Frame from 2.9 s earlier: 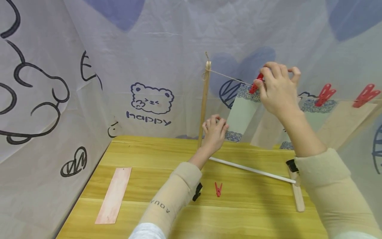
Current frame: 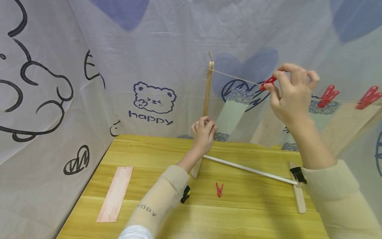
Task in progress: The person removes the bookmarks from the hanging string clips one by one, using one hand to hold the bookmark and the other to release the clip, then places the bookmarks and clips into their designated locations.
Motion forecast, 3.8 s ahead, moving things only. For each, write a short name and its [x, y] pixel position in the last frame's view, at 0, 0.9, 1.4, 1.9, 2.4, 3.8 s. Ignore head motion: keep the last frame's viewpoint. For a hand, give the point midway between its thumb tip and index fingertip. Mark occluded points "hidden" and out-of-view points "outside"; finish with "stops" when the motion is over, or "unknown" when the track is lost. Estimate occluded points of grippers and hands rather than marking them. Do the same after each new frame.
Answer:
pale green bookmark with blue patterned ends: [231, 116] [218, 116] [213, 118] [209, 120] [202, 124] [184, 136]
red plastic clothespin: [268, 84] [264, 98] [262, 107] [259, 113] [256, 120] [249, 140]
left hand: [214, 127] [203, 127] [198, 129] [194, 132] [189, 136] [173, 147]
right hand: [264, 79] [260, 97] [256, 106] [253, 111] [250, 119] [243, 139]

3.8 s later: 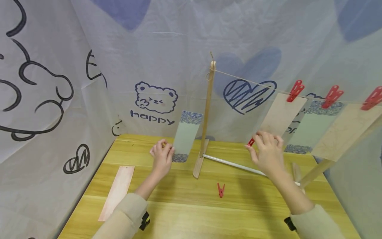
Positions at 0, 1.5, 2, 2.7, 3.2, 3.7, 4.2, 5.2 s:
pale green bookmark with blue patterned ends: [186, 137] [169, 154] [161, 161] [148, 171] [140, 177] [134, 183] [128, 187] [123, 191]
red plastic clothespin: [252, 141] [245, 163] [243, 169] [242, 177] [240, 183] [238, 188] [237, 190] [236, 191]
left hand: [174, 147] [159, 163] [151, 170] [140, 179] [132, 185] [126, 189] [120, 191] [116, 194]
right hand: [245, 140] [237, 160] [235, 165] [234, 171] [233, 176] [230, 180] stops

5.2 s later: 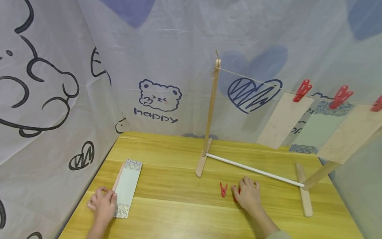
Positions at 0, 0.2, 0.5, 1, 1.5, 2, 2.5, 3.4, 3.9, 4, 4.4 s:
right hand: [232, 182] [232, 181] [232, 182] [231, 182] [230, 183] [230, 183] [229, 183] [230, 182] [231, 178] [231, 177] [231, 174]

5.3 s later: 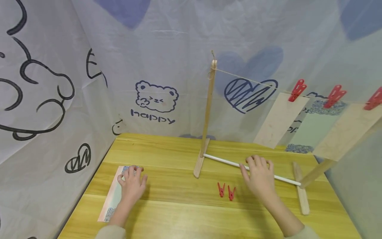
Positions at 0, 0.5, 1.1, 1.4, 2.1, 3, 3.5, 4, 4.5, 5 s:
left hand: [147, 170] [165, 158] [186, 144] [197, 138] [220, 134] [241, 131] [249, 131] [253, 129] [259, 126] [262, 124]
right hand: [239, 161] [249, 153] [261, 141] [268, 132] [285, 112] [301, 90] [302, 85] [297, 83] [296, 82] [294, 81]

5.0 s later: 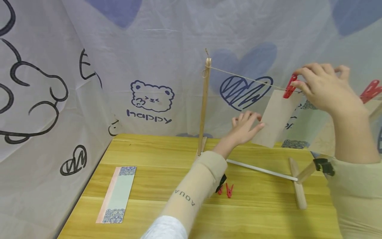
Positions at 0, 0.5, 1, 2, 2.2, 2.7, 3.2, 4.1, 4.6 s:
plain light wooden bookmark: [276, 118] [275, 117] [274, 117] [275, 115] [275, 116] [275, 116] [268, 115] [253, 117] [245, 120]
red plastic clothespin: [290, 87] [290, 87] [291, 86] [293, 84] [294, 83] [298, 79] [303, 78] [307, 93] [300, 105]
left hand: [258, 121] [258, 120] [256, 120] [256, 119] [256, 119] [256, 120] [250, 120] [237, 121] [230, 124]
right hand: [289, 78] [288, 79] [286, 80] [291, 79] [293, 77] [300, 71] [306, 69] [312, 87] [298, 98]

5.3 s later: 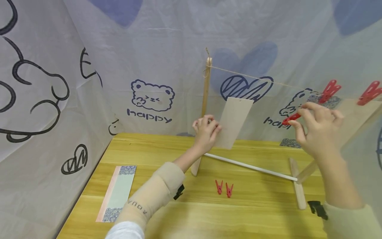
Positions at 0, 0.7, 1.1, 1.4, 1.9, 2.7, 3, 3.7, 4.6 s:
plain light wooden bookmark: [232, 123] [218, 132] [211, 135] [203, 136] [191, 139] [173, 148] [166, 153] [155, 159] [142, 170]
red plastic clothespin: [292, 119] [278, 132] [274, 136] [273, 140] [271, 145] [265, 158] [262, 164] [258, 172] [254, 181]
left hand: [218, 127] [207, 135] [200, 137] [193, 139] [182, 141] [166, 149] [160, 154] [149, 159] [137, 168]
right hand: [288, 115] [274, 130] [270, 135] [268, 139] [264, 144] [257, 156] [254, 161] [249, 168] [245, 178]

